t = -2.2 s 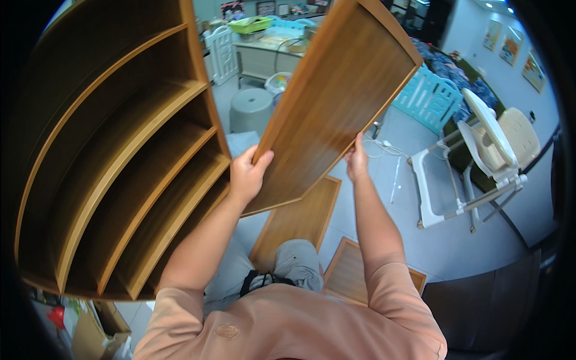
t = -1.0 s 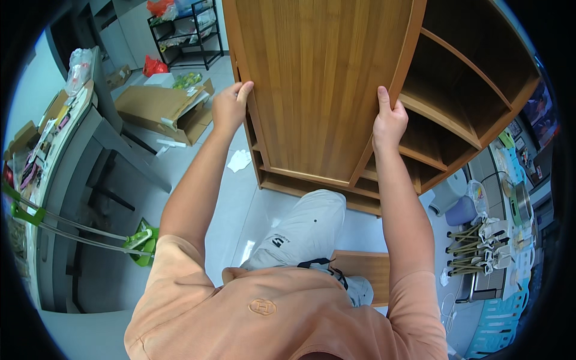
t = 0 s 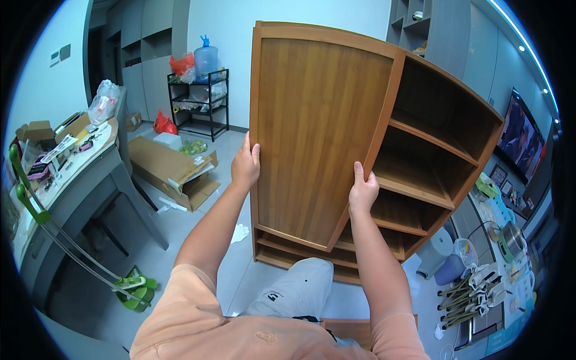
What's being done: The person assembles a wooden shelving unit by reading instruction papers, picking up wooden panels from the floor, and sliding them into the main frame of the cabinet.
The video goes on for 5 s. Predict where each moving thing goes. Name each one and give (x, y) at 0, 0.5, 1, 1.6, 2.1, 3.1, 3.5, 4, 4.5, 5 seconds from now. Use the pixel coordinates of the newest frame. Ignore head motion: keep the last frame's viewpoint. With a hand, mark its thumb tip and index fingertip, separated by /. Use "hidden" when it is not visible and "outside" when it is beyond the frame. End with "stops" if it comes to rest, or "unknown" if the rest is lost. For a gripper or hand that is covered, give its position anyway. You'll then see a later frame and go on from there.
framed wooden door panel: (315, 144) (319, 148) (322, 141) (325, 140) (317, 140) (318, 139) (323, 138) (339, 146) (354, 154) (335, 149)
left hand: (258, 146)/(248, 132) (260, 147)/(251, 133) (262, 146)/(250, 131) (261, 145)/(251, 129) (259, 145)/(245, 131) (260, 153)/(253, 138) (264, 159)/(250, 142) (254, 149)/(247, 141) (253, 152)/(249, 141) (253, 146)/(247, 134)
right hand: (359, 162)/(356, 170) (359, 169)/(361, 176) (369, 158)/(365, 160) (369, 159)/(368, 159) (366, 150)/(363, 147) (375, 149)/(371, 147) (376, 155)/(373, 152) unknown

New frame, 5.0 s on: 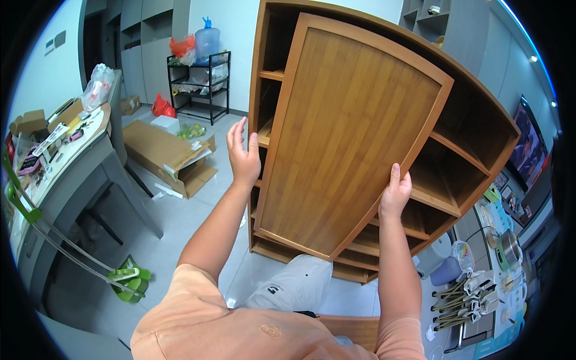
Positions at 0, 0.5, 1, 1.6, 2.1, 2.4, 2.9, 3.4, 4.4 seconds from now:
framed wooden door panel: (342, 142) (361, 147) (360, 151) (333, 151) (401, 170) (447, 230) (456, 289) (442, 284) (430, 324)
left hand: (253, 134)/(246, 121) (265, 140)/(272, 144) (229, 145)/(235, 144) (268, 142)/(259, 129) (354, 143)/(352, 131) (421, 209)/(421, 191) (433, 261)/(435, 250) (421, 250)/(422, 246) (393, 330)/(414, 306)
right hand: (398, 165)/(393, 162) (415, 174)/(409, 170) (417, 175)/(411, 172) (387, 170)/(382, 168) (436, 210)/(433, 203) (467, 272)/(466, 263) (456, 332)/(455, 323) (450, 326)/(450, 321) (426, 347)/(426, 347)

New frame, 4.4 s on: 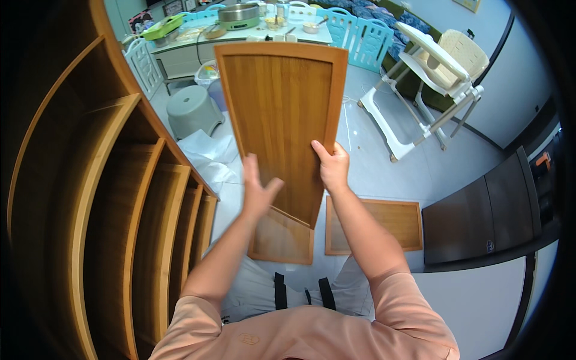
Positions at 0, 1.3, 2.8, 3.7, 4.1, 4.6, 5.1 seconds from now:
framed wooden door panel: (284, 135) (289, 185) (292, 220) stops
wooden shelving cabinet: (104, 207) (104, 207) (104, 207) (87, 219) (77, 194) (91, 172) (48, 212)
left hand: (280, 181)/(253, 155) (252, 188)/(248, 188) (234, 204)/(217, 194) unknown
right hand: (316, 143)/(315, 142) (327, 200)/(330, 201) (291, 215)/(297, 197) (20, 128)/(28, 140) (44, 88)/(48, 99) (92, 48)/(103, 58) unknown

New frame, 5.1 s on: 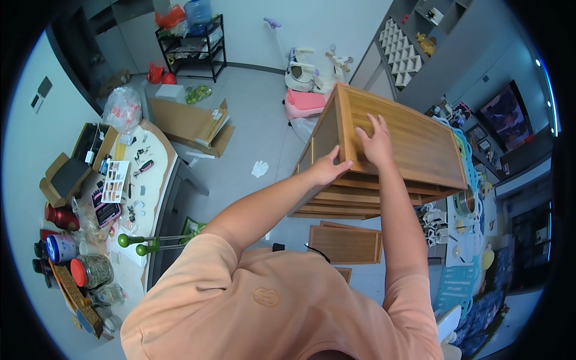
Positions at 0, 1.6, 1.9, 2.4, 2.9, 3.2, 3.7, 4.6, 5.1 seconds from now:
wooden shelving cabinet: (378, 162) (355, 175) stops
left hand: (351, 163)/(334, 146) (170, 106)/(165, 106) (163, 106)/(158, 104) (152, 111)/(145, 113) (159, 109)/(148, 115) (183, 147)/(176, 160) (179, 189)/(172, 202) (168, 197)/(166, 210) (164, 199)/(161, 210)
right hand: (359, 131)/(371, 115) (248, 91)/(252, 85) (226, 87)/(228, 82) (195, 78)/(192, 78) (175, 83)/(167, 86) (171, 108)/(166, 113) (163, 145)/(155, 150) (148, 169)/(147, 168) (140, 167)/(139, 166)

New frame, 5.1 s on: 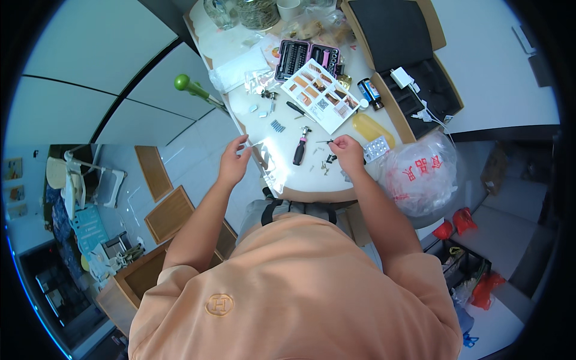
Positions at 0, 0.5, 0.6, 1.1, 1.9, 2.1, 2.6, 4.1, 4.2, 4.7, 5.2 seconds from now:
wooden shelving cabinet: (144, 274) (144, 274) (144, 274) (144, 274) (144, 274) (144, 274) (144, 274) (144, 274) (144, 274) (147, 297) (162, 300)
small white plastic door catch: (263, 113) (266, 116) (267, 116) (251, 123) (257, 126) (261, 127) (185, 181) (84, 249) (84, 252) (88, 264) (93, 266)
small dark screw: (325, 141) (334, 160) (333, 161) hidden hidden hidden hidden hidden hidden hidden hidden
left hand: (250, 149)/(246, 137) (267, 123)/(268, 112) (267, 123)/(267, 114) (255, 130)/(256, 126) (263, 133)/(263, 131) (266, 134)/(269, 131) (191, 175)/(203, 167) (97, 251)/(98, 242) (98, 254)/(99, 246) (123, 293)/(118, 302) (140, 307)/(137, 316)
right hand: (330, 146)/(335, 145) (331, 163)/(334, 157) (330, 164)/(333, 158) (290, 144)/(289, 137) (268, 142)/(261, 118) (273, 142)/(266, 120) (204, 185)/(188, 167) (98, 243)/(95, 249) (97, 247)/(95, 252) (101, 260)/(101, 263) (105, 263)/(106, 267)

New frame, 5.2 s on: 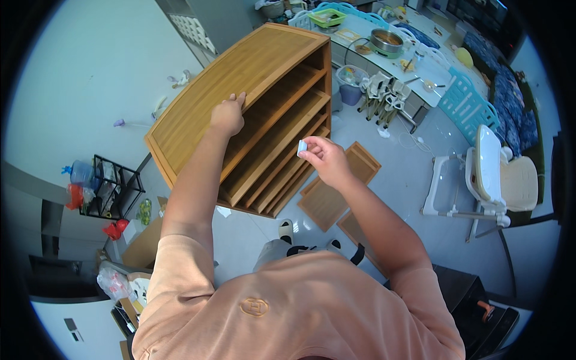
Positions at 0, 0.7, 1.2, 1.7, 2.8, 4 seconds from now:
wooden shelving cabinet: (252, 121) (253, 124) (255, 121) (256, 121) (247, 120) (239, 113)
small white plastic door catch: (302, 147) (283, 108) (280, 105) (289, 103) (316, 115) (288, 105)
left hand: (234, 116)/(241, 92) (254, 135)/(259, 110) (263, 121)/(263, 109) (274, 128)/(272, 102) (233, 101)/(236, 85) (207, 90)/(215, 72)
right hand: (302, 154)/(306, 144) (283, 115)/(289, 103) (280, 113)/(285, 99) (289, 108)/(295, 99) (319, 112)/(317, 113) (290, 102)/(289, 104)

